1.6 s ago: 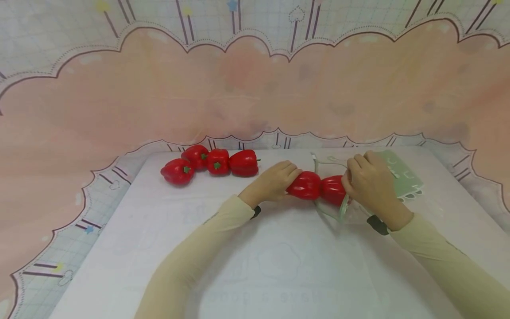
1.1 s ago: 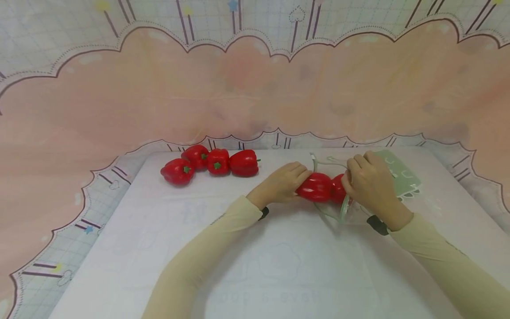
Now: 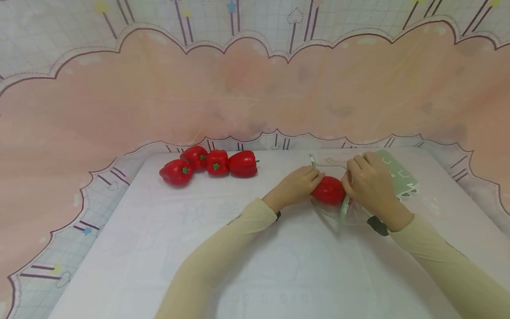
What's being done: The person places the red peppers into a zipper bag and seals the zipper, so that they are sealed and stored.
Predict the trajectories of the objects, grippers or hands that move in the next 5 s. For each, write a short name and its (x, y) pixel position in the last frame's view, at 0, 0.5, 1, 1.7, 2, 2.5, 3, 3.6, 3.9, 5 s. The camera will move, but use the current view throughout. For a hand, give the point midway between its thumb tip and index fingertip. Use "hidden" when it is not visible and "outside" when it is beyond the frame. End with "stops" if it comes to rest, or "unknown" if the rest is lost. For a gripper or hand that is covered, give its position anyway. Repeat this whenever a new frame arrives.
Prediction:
left hand: (315, 182) (311, 181) (308, 182) (289, 176) (273, 172) (245, 164) (235, 165) stops

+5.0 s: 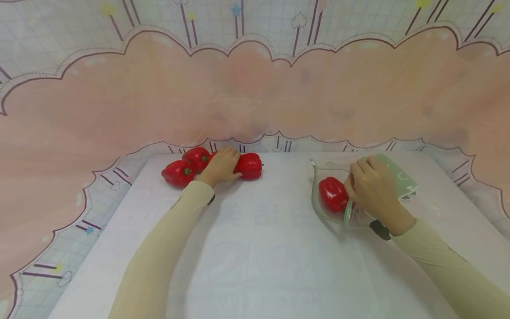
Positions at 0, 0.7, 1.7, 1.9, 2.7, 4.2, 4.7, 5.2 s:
red bell pepper: (248, 166) (249, 167) (252, 168) (253, 169) (262, 173) (304, 193) (308, 194) (313, 198)
left hand: (235, 166) (237, 167) (240, 169) (242, 169) (250, 174) (292, 191) (297, 191) (303, 194)

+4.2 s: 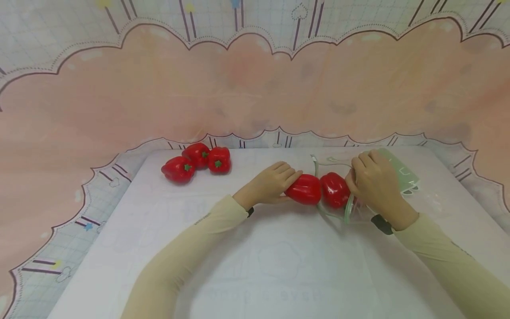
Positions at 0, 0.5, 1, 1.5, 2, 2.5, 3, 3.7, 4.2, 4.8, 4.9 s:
red bell pepper: (335, 191) (337, 190) (341, 191) (345, 194) (348, 192) (351, 192) hidden hidden hidden hidden hidden
red bell pepper: (304, 189) (309, 190) (314, 193) (320, 196) (324, 194) (327, 192) (332, 195) (334, 192) stops
left hand: (293, 186) (298, 187) (304, 190) (309, 191) (314, 189) (315, 187) (321, 187) (320, 180) (317, 179) (305, 179) (300, 178)

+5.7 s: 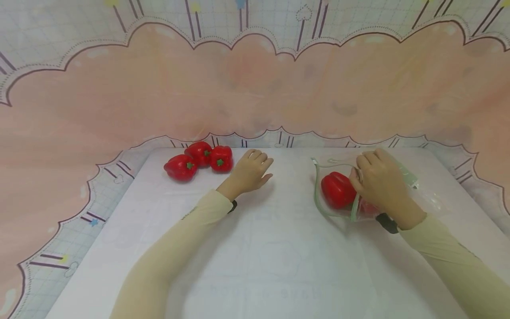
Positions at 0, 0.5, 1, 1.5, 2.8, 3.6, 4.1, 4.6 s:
left hand: (267, 168) (244, 162) (228, 158) (220, 158) (219, 156) (212, 159) (218, 160) (219, 162)
right hand: (353, 168) (353, 174) (357, 182) stops

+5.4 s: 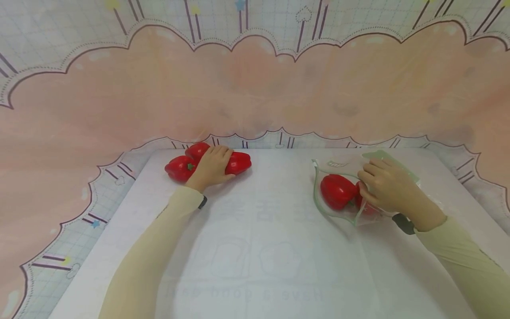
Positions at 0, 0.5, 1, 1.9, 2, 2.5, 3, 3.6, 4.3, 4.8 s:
red bell pepper: (338, 191) (338, 191) (338, 191) (338, 191) (338, 191) (340, 191) (343, 191) (345, 188) (349, 184) hidden
red bell pepper: (237, 163) (251, 163) (266, 165) (298, 179) (302, 180) (311, 190) (319, 192) (327, 200) (335, 195) (336, 194)
left hand: (228, 164) (242, 163) (258, 165) (289, 178) (292, 180) (305, 189) (313, 191) (319, 200) (323, 193) (324, 192)

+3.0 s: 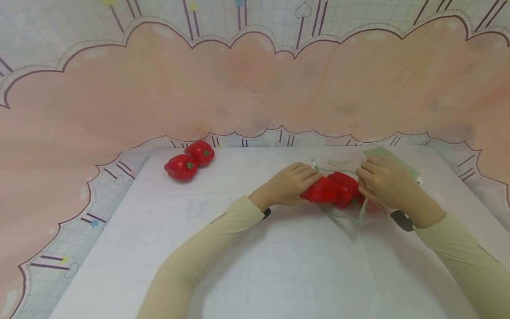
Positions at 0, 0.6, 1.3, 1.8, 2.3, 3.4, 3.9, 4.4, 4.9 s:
red bell pepper: (343, 189) (345, 186) (350, 182) hidden hidden hidden hidden (353, 180) (353, 180)
red bell pepper: (320, 191) (328, 198) (335, 193) stops
left hand: (313, 190) (320, 198) (323, 191) (324, 190) (323, 189) (325, 182) (325, 184) (320, 184) (306, 181)

